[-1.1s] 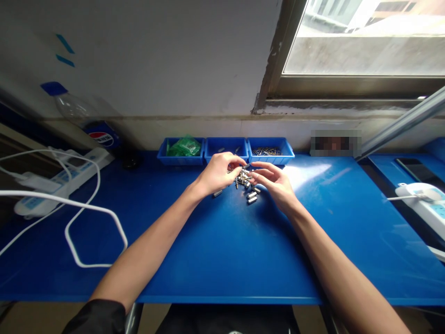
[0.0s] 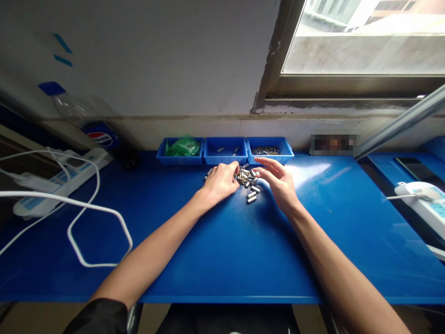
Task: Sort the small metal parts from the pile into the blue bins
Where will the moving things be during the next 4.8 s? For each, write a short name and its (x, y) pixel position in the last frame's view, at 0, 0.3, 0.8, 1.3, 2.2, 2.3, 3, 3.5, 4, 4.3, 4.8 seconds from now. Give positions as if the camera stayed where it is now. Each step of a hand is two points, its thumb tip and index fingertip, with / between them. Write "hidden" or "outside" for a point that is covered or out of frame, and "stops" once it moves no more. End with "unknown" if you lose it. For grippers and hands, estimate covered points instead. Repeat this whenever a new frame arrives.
small metal pin: hidden (238, 164) (248, 168) (249, 168) hidden hidden hidden hidden hidden hidden hidden
small metal pin: hidden hidden hidden hidden hidden (235, 170) (243, 172) (249, 177) hidden hidden hidden
left hand: (233, 182)/(239, 175) (235, 169)/(243, 161) (252, 171)/(245, 166) (249, 169)/(244, 175) (232, 176)/(239, 172) (232, 175)/(238, 168) (237, 181)/(248, 170) (236, 178)/(243, 172) (228, 184)/(233, 179) (228, 181)/(236, 173) (242, 177)/(242, 168)
right hand: (257, 169)/(257, 160) (258, 170)/(256, 162) (253, 174)/(249, 169) (253, 173)/(252, 168) (259, 169)/(258, 161) (259, 169)/(258, 162) (245, 183)/(242, 176) (249, 179)/(246, 176) (257, 172)/(263, 150) (256, 171)/(256, 159) (252, 173)/(250, 168)

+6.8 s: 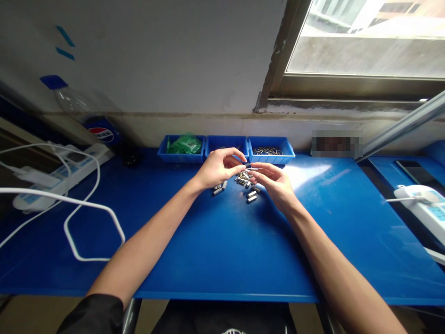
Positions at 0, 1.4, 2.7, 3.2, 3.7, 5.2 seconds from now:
left hand: (248, 170)/(246, 163) (237, 175)/(244, 174) (234, 174)/(241, 171) (237, 187)/(239, 188) (245, 174)/(245, 167) (232, 171)/(241, 164)
right hand: (254, 174)/(252, 165) (263, 171)/(260, 166) (254, 172)/(253, 168) (257, 171)/(260, 154) (254, 173)/(253, 167) (257, 171)/(257, 160)

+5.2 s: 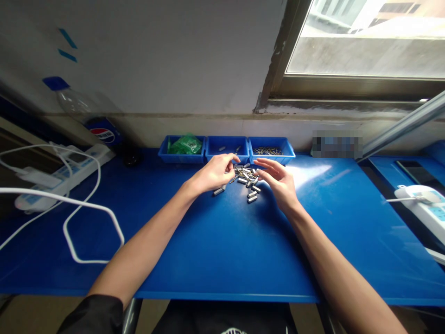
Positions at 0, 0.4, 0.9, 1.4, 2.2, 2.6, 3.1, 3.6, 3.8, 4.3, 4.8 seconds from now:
small metal pin: (234, 167) (248, 168) (253, 170) hidden hidden hidden hidden hidden hidden hidden hidden
small metal pin: hidden hidden hidden hidden hidden (227, 169) (247, 167) (251, 170) hidden hidden hidden
left hand: (232, 172)/(241, 165) (252, 168)/(243, 170) (241, 167)/(239, 169) (234, 174)/(236, 173) (220, 170)/(226, 169) (221, 172)/(231, 166) (250, 169)/(245, 166) (250, 169)/(247, 171) (233, 169)/(232, 169) (223, 174)/(231, 168) (247, 170)/(250, 155)
right hand: (257, 171)/(257, 160) (251, 178)/(249, 170) (253, 172)/(253, 169) (260, 168)/(261, 156) (255, 171)/(253, 167) (256, 172)/(254, 168) (251, 178)/(250, 170) (255, 173)/(253, 170) (258, 170)/(259, 157) (256, 172)/(255, 161) (253, 175)/(252, 165)

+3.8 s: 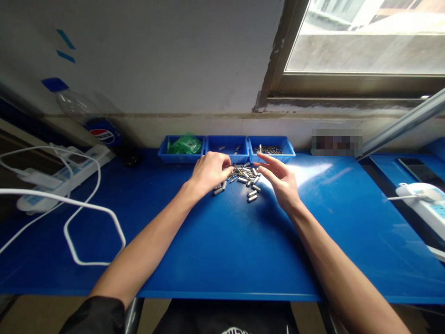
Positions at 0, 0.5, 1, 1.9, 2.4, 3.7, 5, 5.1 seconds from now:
left hand: (233, 168)/(232, 169) (223, 173)/(231, 168) (247, 169)/(250, 154) (224, 169)/(231, 169) (222, 170)/(235, 163) (231, 177)/(234, 174) (239, 166)/(245, 169) (240, 165)/(247, 167)
right hand: (258, 169)/(259, 156) (256, 171)/(255, 160) (253, 174)/(252, 164) (262, 167)/(266, 150) (258, 168)/(259, 158) (262, 168)/(261, 154) (256, 169)/(253, 165) (256, 170)/(253, 166)

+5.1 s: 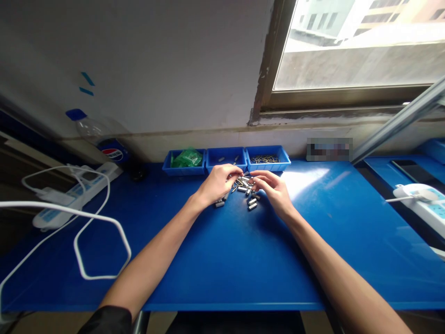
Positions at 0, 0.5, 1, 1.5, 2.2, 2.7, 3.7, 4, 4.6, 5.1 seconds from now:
left hand: (239, 175)/(245, 177) (240, 182)/(244, 179) (238, 185)/(238, 180) (231, 186)/(236, 182) (227, 182)/(232, 178) (229, 186)/(234, 180) (241, 184)/(242, 181) (229, 187)/(233, 185) (235, 178)/(240, 177) (245, 177)/(244, 173)
right hand: (253, 179)/(251, 175) (247, 186)/(244, 182) (257, 178)/(261, 160) (254, 178)/(253, 171) (257, 177)/(254, 177) (259, 177)/(256, 177) (251, 182)/(249, 179) (257, 178)/(259, 163) (258, 177)/(257, 171) (251, 184)/(252, 178)

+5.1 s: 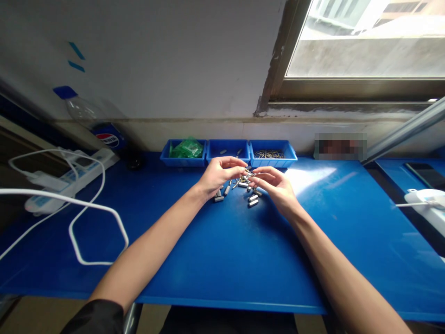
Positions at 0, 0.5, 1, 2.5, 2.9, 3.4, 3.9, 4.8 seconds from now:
small metal pin: hidden hidden hidden hidden (237, 170) (247, 173) (256, 170) hidden
left hand: (247, 171)/(246, 167) (248, 177)/(249, 170) (230, 180)/(238, 175) (231, 178)/(236, 179) (233, 176)/(239, 172) (243, 175)/(247, 170) (238, 175)/(244, 169) (231, 174)/(236, 174)
right hand: (254, 180)/(254, 173) (258, 174)/(256, 174) (260, 173)/(260, 161) (262, 173)/(264, 156) (261, 173)/(259, 163) (254, 179)/(251, 172) (258, 173)/(257, 167) (261, 174)/(261, 162)

